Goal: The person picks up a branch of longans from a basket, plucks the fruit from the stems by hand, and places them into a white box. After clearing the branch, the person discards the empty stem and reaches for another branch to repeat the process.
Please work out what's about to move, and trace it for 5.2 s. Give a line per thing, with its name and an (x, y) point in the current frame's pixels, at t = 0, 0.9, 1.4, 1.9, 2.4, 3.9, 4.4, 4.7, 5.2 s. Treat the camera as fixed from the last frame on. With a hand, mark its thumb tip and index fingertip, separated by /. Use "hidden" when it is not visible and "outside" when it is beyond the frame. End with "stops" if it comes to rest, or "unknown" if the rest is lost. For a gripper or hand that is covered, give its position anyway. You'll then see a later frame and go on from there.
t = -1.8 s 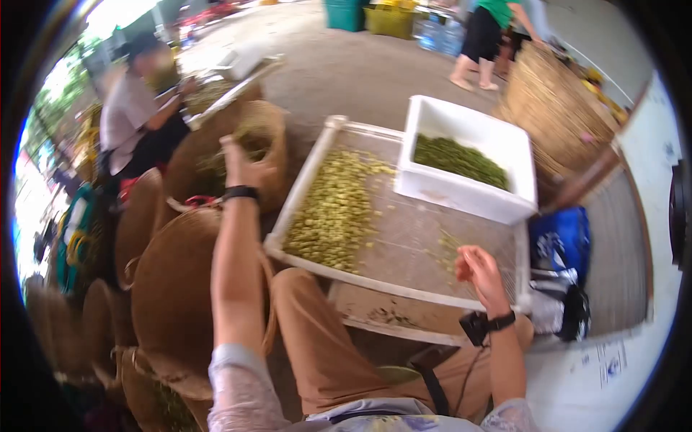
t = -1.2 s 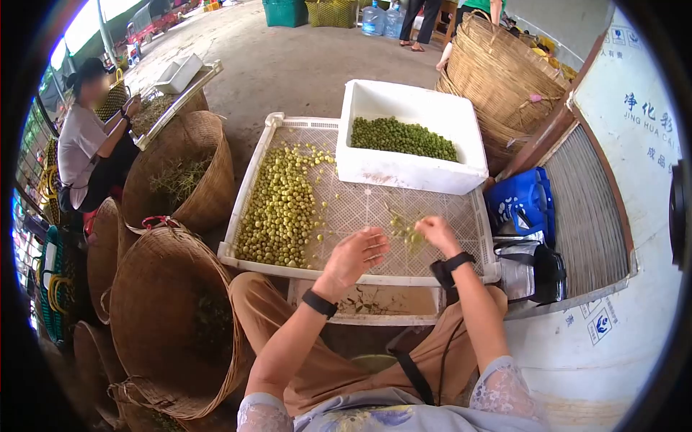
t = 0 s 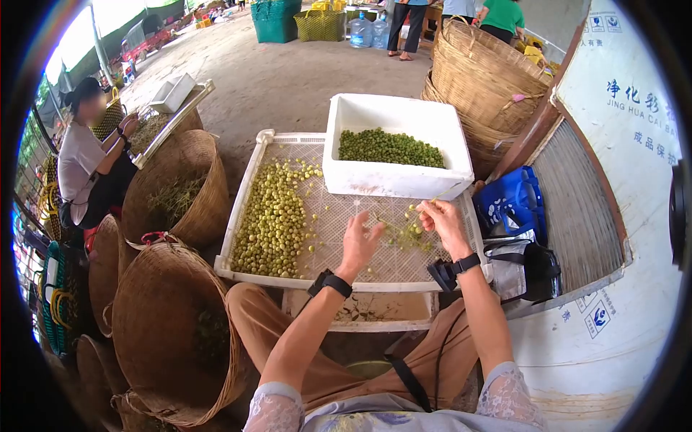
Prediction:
small longan sprig: (394, 229) (368, 234) (360, 237) (356, 234) (356, 234) (318, 239) (287, 240) (267, 242) (287, 245)
left hand: (381, 228)/(366, 214) (363, 222)/(368, 224) (352, 225)/(360, 223) (346, 225)/(355, 222) (342, 224)/(352, 223) (303, 226)/(309, 227) (270, 227)/(275, 229) (249, 233)/(254, 235) (269, 233)/(275, 233)
right hand: (425, 201)/(420, 211) (372, 237)/(374, 232) (359, 245)/(363, 235) (355, 242)/(363, 237) (372, 228)/(374, 231) (318, 237)/(322, 239) (291, 229)/(294, 236) (284, 216)/(285, 220) (289, 250)/(293, 249)

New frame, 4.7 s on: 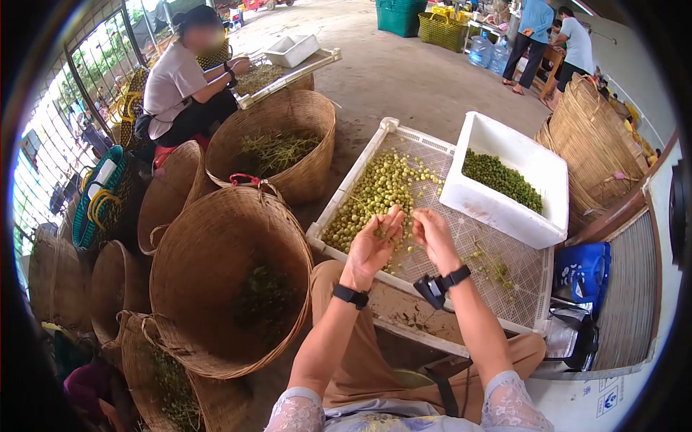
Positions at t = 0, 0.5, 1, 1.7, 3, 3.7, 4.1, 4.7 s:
small longan sprig: (386, 231) (405, 240) (435, 253) (433, 257) (442, 266) (447, 266) (449, 267) (434, 263)
left hand: (376, 216)/(382, 221) (394, 224)/(402, 227) (426, 236)/(436, 243) (426, 239)/(433, 246) (446, 246)/(454, 245) (449, 253)/(456, 251) (447, 250)/(455, 251) (435, 250)/(443, 252)
right hand: (416, 212)/(413, 217) (411, 248)/(414, 248) (446, 262)/(445, 262) (464, 262)/(465, 264) (450, 258)/(446, 265) (456, 261)/(454, 266) (463, 262)/(461, 266) (499, 254)/(488, 250)

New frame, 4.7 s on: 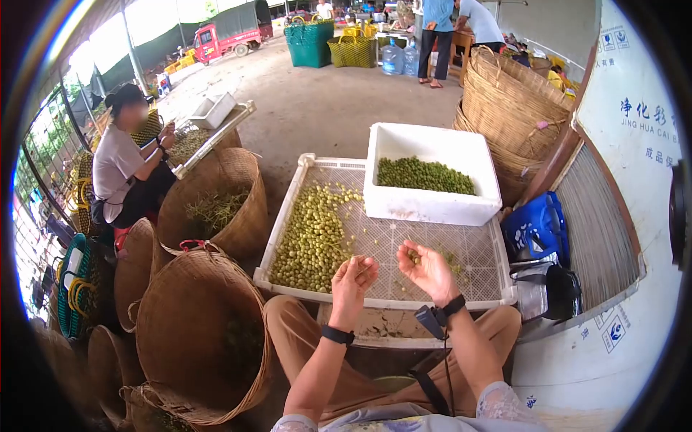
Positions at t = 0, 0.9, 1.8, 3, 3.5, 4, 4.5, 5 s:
small longan sprig: (357, 272) (298, 252) hidden hidden hidden hidden hidden hidden
small longan sprig: hidden (415, 252) (395, 275) (394, 268) (391, 269) (383, 276) (367, 264) (372, 268)
left hand: (354, 260)/(362, 260) (302, 239)/(309, 239) (396, 260)/(400, 261) (392, 267)/(398, 268) (393, 263)/(396, 267) (378, 257)/(383, 263) (366, 252)/(371, 258) (368, 253)/(372, 258)
right hand: (420, 245)/(408, 245) (432, 215)/(428, 220) (398, 273)/(401, 272) (403, 256)/(398, 256) (400, 263)/(392, 261) (411, 258)/(406, 257) (398, 278)/(393, 286) (394, 281)/(392, 283)

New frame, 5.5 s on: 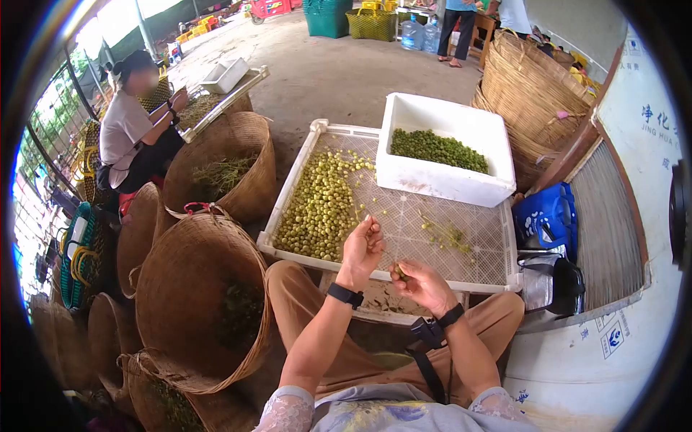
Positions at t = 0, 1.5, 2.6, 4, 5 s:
small longan sprig: (371, 231) (261, 156) hidden hidden hidden
long branching longan sprig: (449, 235) (449, 235) (436, 236) (371, 216) (397, 248)
left hand: (368, 217)/(373, 223) (269, 156)/(276, 161) (437, 217)/(430, 214) (358, 197)/(367, 201) (414, 243)/(417, 243)
right hand: (405, 264)/(393, 269) (448, 168)/(439, 171) (442, 237)/(444, 235) (405, 309)/(406, 307) (420, 269)/(421, 268)

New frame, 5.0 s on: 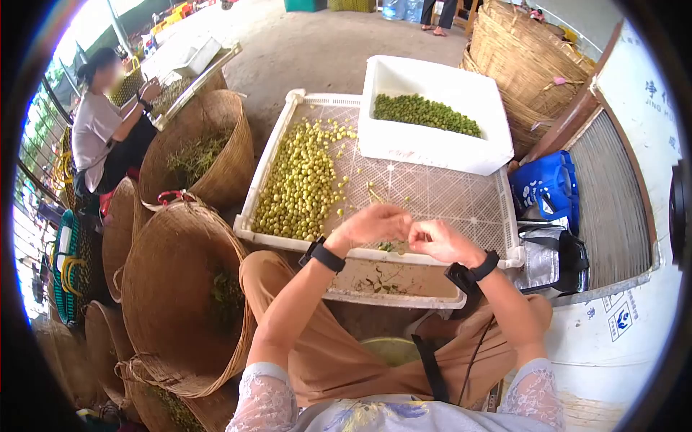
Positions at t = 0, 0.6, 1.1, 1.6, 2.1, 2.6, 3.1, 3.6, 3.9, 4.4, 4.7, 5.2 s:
long branching longan sprig: (386, 225) (383, 211) (369, 215) (340, 220) (340, 220) (340, 220) (340, 220) (465, 195) (430, 186) (352, 202) (404, 206) (348, 174)
left hand: (406, 218)/(409, 217) (384, 197)/(388, 196) (372, 192)/(373, 191) (307, 169)/(308, 166) (368, 192)/(373, 196) (221, 116)/(208, 109) (370, 168)/(374, 170) (427, 166)/(430, 171) (383, 151)/(393, 156) (358, 167)/(364, 172) (410, 182)/(408, 188) (350, 145)/(356, 158)
right hand: (414, 247)/(415, 246) (391, 219)/(400, 210) (393, 202)/(392, 206) (351, 176)/(347, 178) (370, 185)/(362, 187) (411, 216)/(414, 213) (420, 213)/(425, 216) (440, 209)/(443, 206) (432, 203)/(437, 207) (406, 204)/(413, 209) (409, 197)/(412, 197) (381, 240)/(383, 237)

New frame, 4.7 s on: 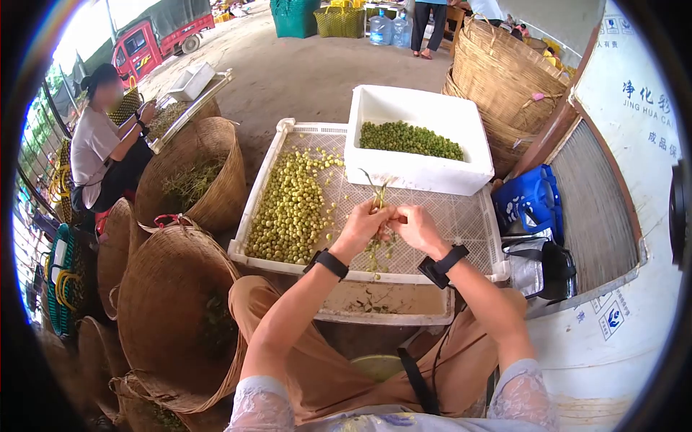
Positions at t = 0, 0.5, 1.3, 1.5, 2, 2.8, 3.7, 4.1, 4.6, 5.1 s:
long branching longan sprig: (377, 228) (331, 202) (366, 223) (369, 221) (360, 226) (365, 219) (358, 219) (366, 222) stops
left hand: (391, 206)/(390, 212) (336, 174)/(341, 186) (384, 216)/(384, 223) (381, 214)/(382, 222) (369, 209)/(371, 217) (372, 211)/(374, 215) (365, 206)/(367, 213) (377, 217)/(379, 222) (375, 214)/(375, 219) (362, 208)/(368, 214)
right hand: (392, 220)/(394, 220) (368, 262)/(370, 260) (393, 216)/(395, 215) (387, 220)/(389, 219) (400, 207)/(396, 206) (387, 216)/(390, 220) (395, 222)/(389, 225) (389, 224)/(389, 226) (390, 221)/(385, 228) (399, 216)/(396, 216)

